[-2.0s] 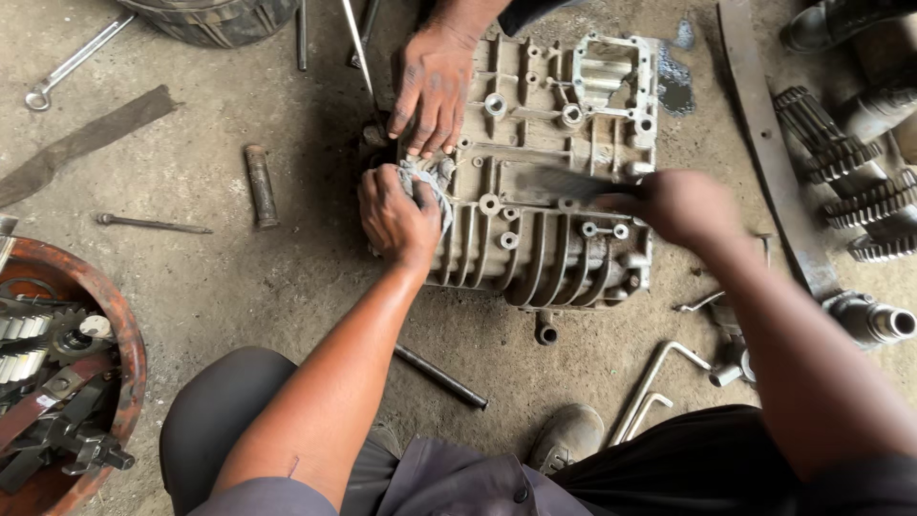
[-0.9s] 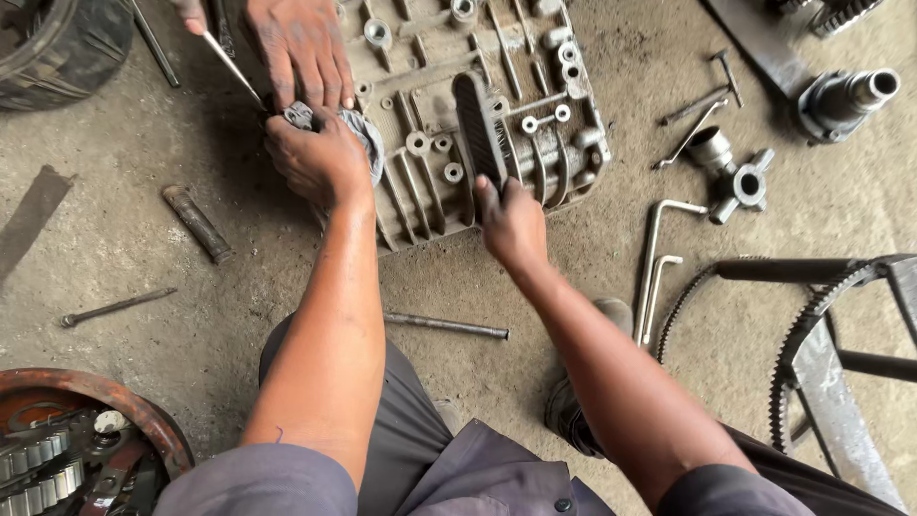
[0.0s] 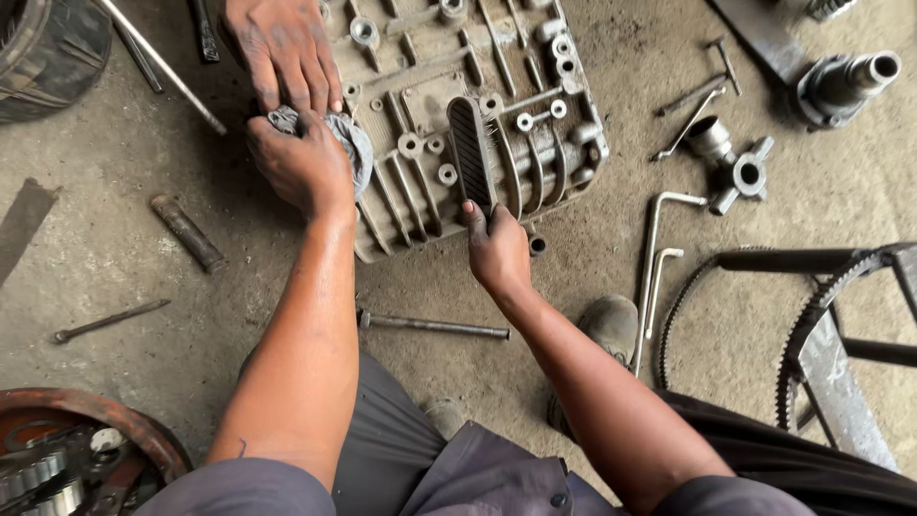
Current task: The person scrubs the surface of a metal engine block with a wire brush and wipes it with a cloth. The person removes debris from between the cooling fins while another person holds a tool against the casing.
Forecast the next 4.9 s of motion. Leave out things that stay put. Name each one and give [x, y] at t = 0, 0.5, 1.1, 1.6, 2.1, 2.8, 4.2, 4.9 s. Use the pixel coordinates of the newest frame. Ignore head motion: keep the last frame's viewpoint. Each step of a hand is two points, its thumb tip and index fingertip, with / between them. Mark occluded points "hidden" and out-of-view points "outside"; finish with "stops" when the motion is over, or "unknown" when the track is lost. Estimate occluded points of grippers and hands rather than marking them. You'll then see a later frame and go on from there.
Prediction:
wire brush: [474, 165] [475, 184] [482, 198] [469, 145] [493, 183] [509, 218] [475, 120] [512, 265]
grey cloth rag: [344, 143] [339, 140] [344, 148] [346, 139] [365, 125] [380, 118] [330, 174] [332, 184]
left hand: [307, 106]/[272, 121] [299, 100]/[268, 115] [310, 110]/[276, 122] [309, 116]/[278, 122] [377, 127]/[358, 116] [387, 125]/[372, 114] [401, 134]/[388, 121] [398, 136]/[391, 130]
right hand: [474, 220]/[488, 235] [476, 228]/[490, 243] [479, 231]/[492, 239] [474, 201]/[484, 220] [500, 230]/[508, 247] [503, 233]/[515, 247] [485, 165]/[497, 202] [509, 270]/[516, 280]

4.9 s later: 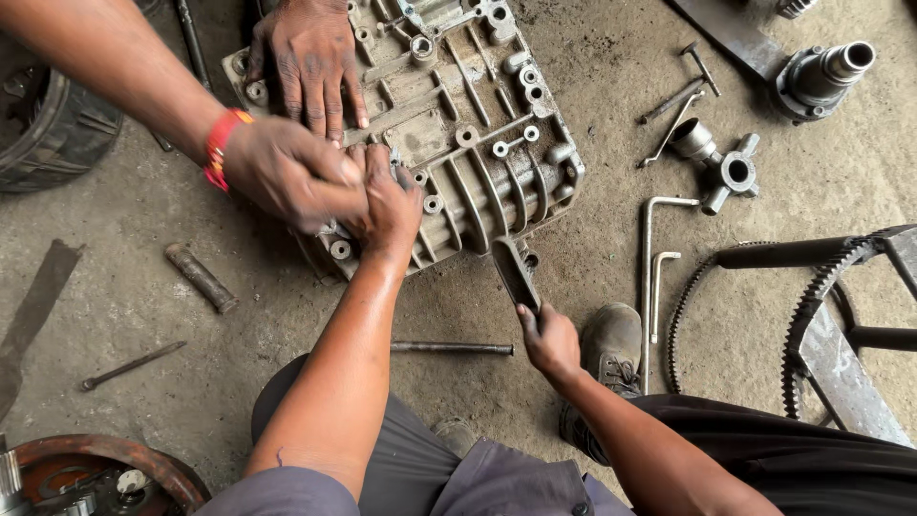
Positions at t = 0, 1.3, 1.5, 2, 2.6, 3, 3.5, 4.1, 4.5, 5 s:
wire brush: [519, 284] [473, 193] [479, 170] [477, 161] [522, 266] [512, 243] [519, 267] [477, 144] [513, 253] [517, 268]
right hand: [515, 290]/[525, 298] [484, 231]/[501, 247] [491, 209]/[499, 242] [488, 212]/[512, 238] [516, 275]/[537, 271] [507, 256]/[527, 262] [514, 282]/[533, 290] [486, 196]/[504, 217] [510, 266]/[521, 265] [514, 278]/[527, 280]

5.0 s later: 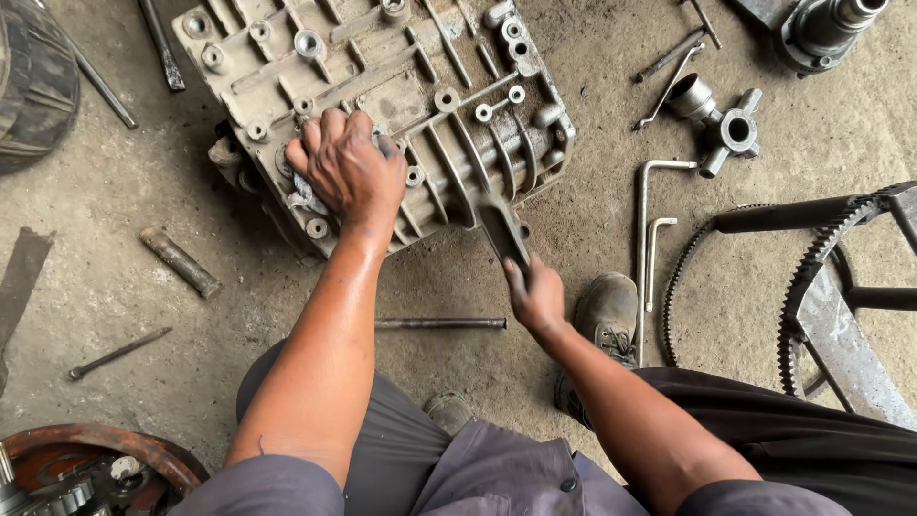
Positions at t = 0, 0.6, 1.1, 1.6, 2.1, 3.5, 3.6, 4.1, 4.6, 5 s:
wire brush: [507, 244] [481, 180] [528, 236] [527, 274] [511, 263] [492, 194] [494, 201] [516, 243] [519, 283] [508, 160]
right hand: [503, 254]/[517, 256] [483, 210]/[502, 215] [512, 251]/[523, 249] [517, 285]/[535, 290] [508, 278]/[524, 275] [497, 243]/[517, 229] [500, 241]/[520, 225] [515, 270]/[534, 252] [536, 306]/[555, 290] [522, 208]/[518, 220]

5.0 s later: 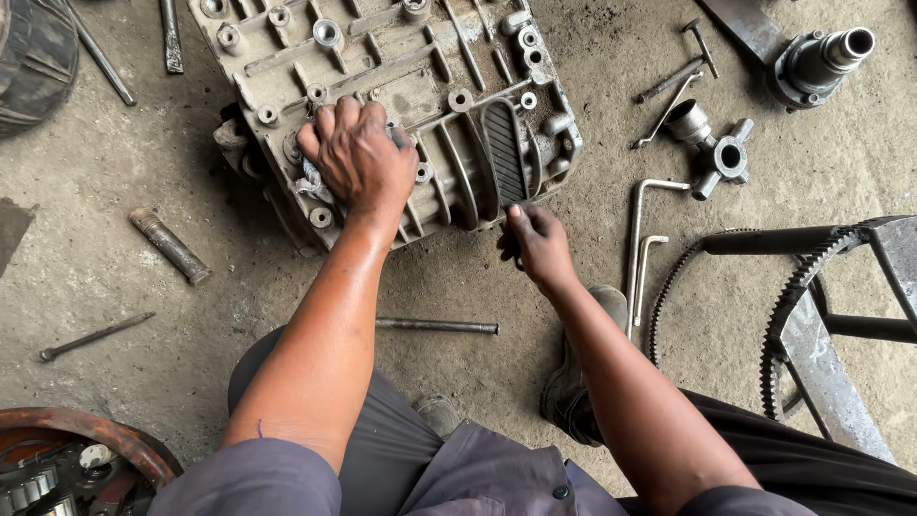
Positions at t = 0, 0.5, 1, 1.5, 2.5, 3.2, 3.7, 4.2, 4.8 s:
wire brush: [506, 165] [495, 123] [483, 101] [488, 116] [523, 246] [522, 229] [518, 233] [524, 242] [512, 174]
right hand: [517, 212]/[511, 224] [515, 183]/[520, 197] [507, 171]/[515, 192] [505, 176]/[515, 202] [525, 262]/[531, 267] [522, 242]/[526, 247] [517, 242]/[521, 248] [528, 270]/[541, 284] [515, 211]/[522, 223]

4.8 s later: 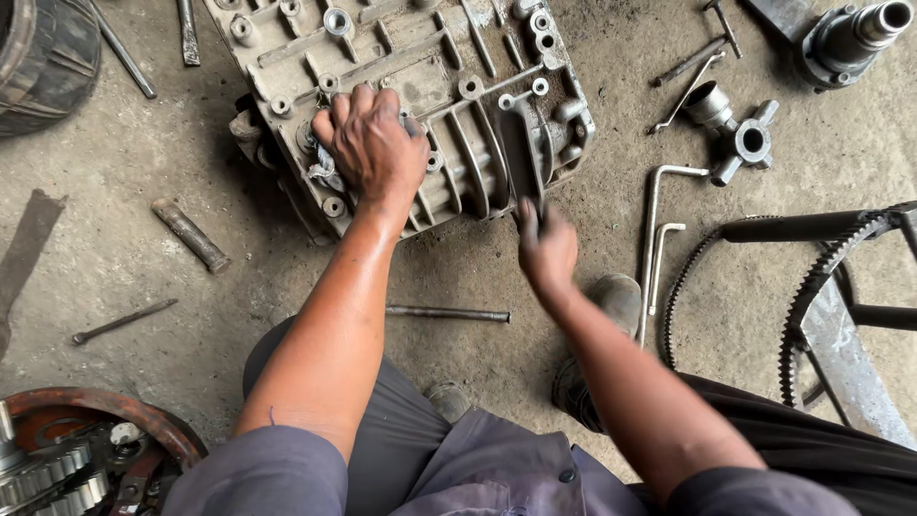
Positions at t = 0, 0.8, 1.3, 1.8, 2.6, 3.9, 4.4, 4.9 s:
wire brush: [523, 165] [546, 186] [568, 156] [561, 203] [638, 208] [436, 177] [420, 147] [458, 233]
grey cloth rag: [325, 169] [324, 167] [327, 169] [325, 174] [335, 153] [352, 239] [347, 227] [353, 231]
left hand: [400, 125]/[395, 110] [401, 119]/[392, 108] [404, 120]/[393, 111] [404, 125]/[393, 112] [398, 113]/[392, 106] [329, 147]/[315, 167] [314, 144]/[320, 172] [318, 145]/[321, 165]
right hand: [525, 203]/[533, 214] [547, 214]/[549, 225] [571, 187]/[574, 212] [561, 229]/[572, 246] [615, 236]/[618, 249] [454, 228]/[458, 227] [452, 218]/[459, 216] [464, 253]/[464, 247]

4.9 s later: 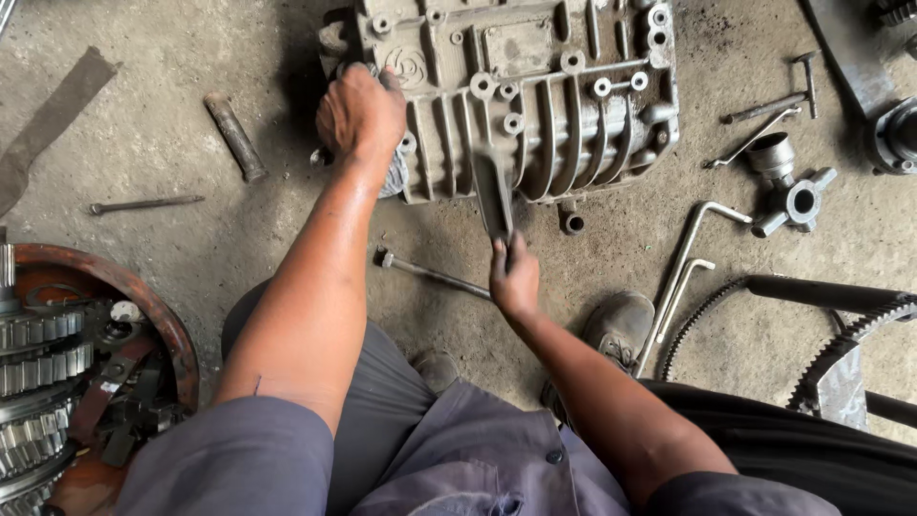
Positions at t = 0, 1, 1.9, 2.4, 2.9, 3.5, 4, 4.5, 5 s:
wire brush: [494, 205] [477, 139] [473, 92] [470, 95] [459, 188] [461, 89] [457, 149] [457, 155] [449, 112]
left hand: [387, 73]/[383, 94] [392, 79]/[391, 103] [400, 81]/[390, 105] [399, 80]/[388, 105] [403, 80]/[388, 103] [404, 84]/[387, 106] [399, 77]/[382, 106] [392, 68]/[378, 94] [391, 76]/[371, 88]
right hand: [496, 226]/[495, 221] [484, 191]/[489, 187] [478, 169]/[473, 176] [476, 179]/[473, 185] [460, 219]/[460, 219] [466, 171]/[465, 183] [469, 202]/[470, 206] [462, 203]/[462, 206] [455, 186]/[454, 188]

